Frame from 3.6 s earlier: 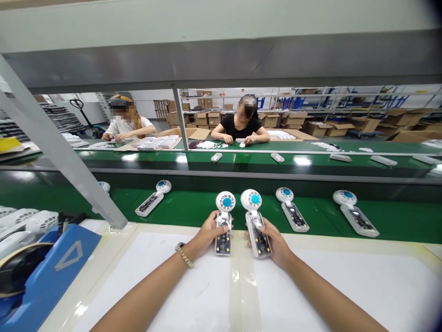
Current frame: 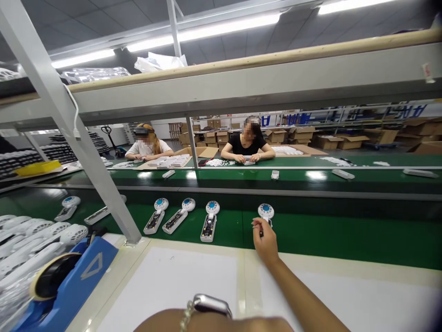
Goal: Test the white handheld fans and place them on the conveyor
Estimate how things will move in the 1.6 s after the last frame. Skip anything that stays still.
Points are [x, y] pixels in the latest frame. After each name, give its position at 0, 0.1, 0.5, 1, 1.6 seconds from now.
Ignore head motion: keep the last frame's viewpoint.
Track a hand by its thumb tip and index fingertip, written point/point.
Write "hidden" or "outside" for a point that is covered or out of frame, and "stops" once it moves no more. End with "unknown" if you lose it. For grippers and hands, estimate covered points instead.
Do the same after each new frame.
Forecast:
white handheld fan with blue center: [210, 221] [210, 221] [200, 221] [216, 225] [218, 227]
white handheld fan with blue center: [265, 222] [262, 224] [248, 225] [250, 224] [245, 225]
right hand: [257, 226]/[254, 220] [260, 223]/[263, 217] [245, 228]/[252, 225] [247, 223]/[248, 218] [243, 227]/[245, 220]

